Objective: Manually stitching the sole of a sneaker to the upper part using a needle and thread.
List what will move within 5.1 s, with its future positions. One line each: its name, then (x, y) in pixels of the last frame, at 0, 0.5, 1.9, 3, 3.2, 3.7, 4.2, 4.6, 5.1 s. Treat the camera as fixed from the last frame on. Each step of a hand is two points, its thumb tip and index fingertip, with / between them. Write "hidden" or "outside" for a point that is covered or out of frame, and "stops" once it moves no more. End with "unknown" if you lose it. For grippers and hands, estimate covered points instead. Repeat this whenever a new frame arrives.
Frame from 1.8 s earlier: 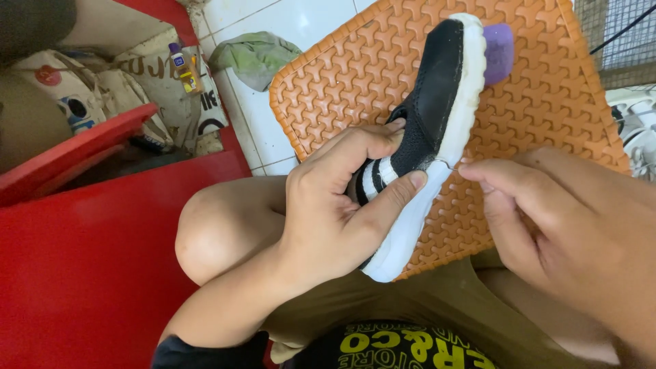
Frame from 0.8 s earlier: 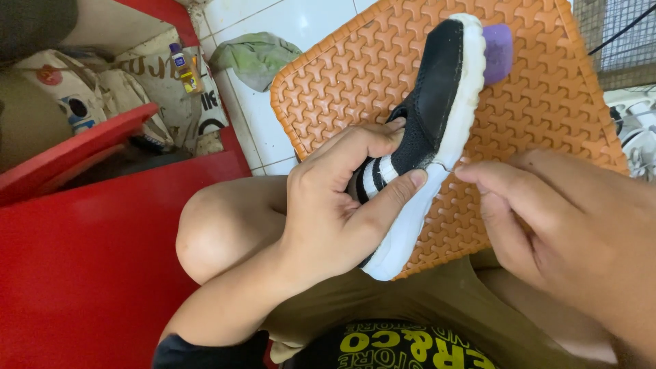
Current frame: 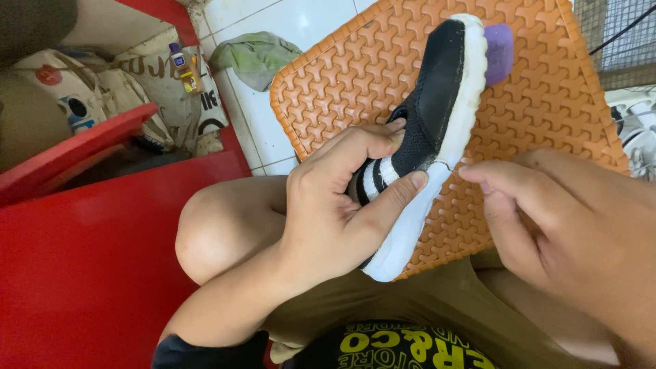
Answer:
black sneaker with white stripes and sole: (425, 142) (425, 142) (426, 144) (418, 189) (417, 177) (304, 99) (249, 141) (292, 166) (358, 154)
hooked stitching needle with white handle: (455, 171) (455, 171) (457, 173) (566, 199) (564, 189) outside outside (612, 191) (474, 228)
left hand: (419, 175)/(399, 152) (418, 174)/(399, 152) (421, 178)/(400, 148) (396, 165)/(385, 142) (431, 255)/(390, 155) (314, 118)/(281, 98) (199, 179)/(186, 123) (339, 230)/(239, 106) (335, 160)/(336, 114)
right hand: (503, 175)/(466, 165) (500, 175)/(464, 166) (500, 177)/(469, 170) (479, 186)/(511, 103) (494, 180)/(529, 68) (618, 110)/outside (618, 103)/outside (531, 151)/(568, 194) (430, 227)/(435, 197)

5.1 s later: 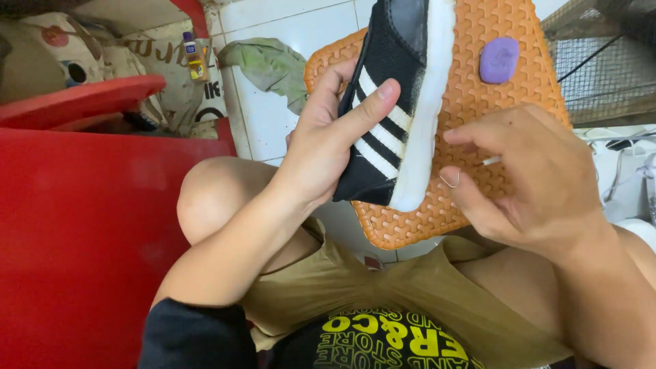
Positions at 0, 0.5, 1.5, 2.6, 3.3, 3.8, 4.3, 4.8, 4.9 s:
black sneaker with white stripes and sole: (400, 97) (419, 107) stops
hooked stitching needle with white handle: (484, 163) (458, 139) (429, 141) (422, 144) stops
left hand: (388, 91)/(381, 69) (404, 106)/(405, 93) (396, 124)/(397, 102) (395, 129)/(395, 102) stops
right hand: (448, 165)/(453, 141) (482, 151)/(474, 138) (473, 145)/(440, 138) (463, 145)/(432, 142) (456, 151)/(429, 141) (458, 146)/(430, 142) (456, 149)/(430, 141) stops

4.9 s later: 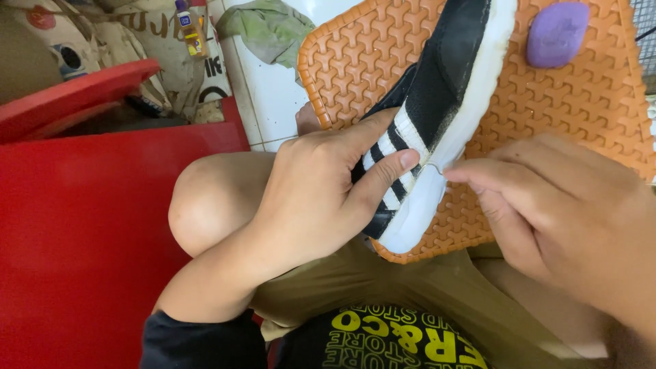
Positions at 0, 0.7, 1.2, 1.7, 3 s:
right hand: (483, 179)/(450, 168) (485, 169)/(452, 161) (483, 168)/(451, 160) (484, 173)/(452, 163) (494, 169)/(457, 162)

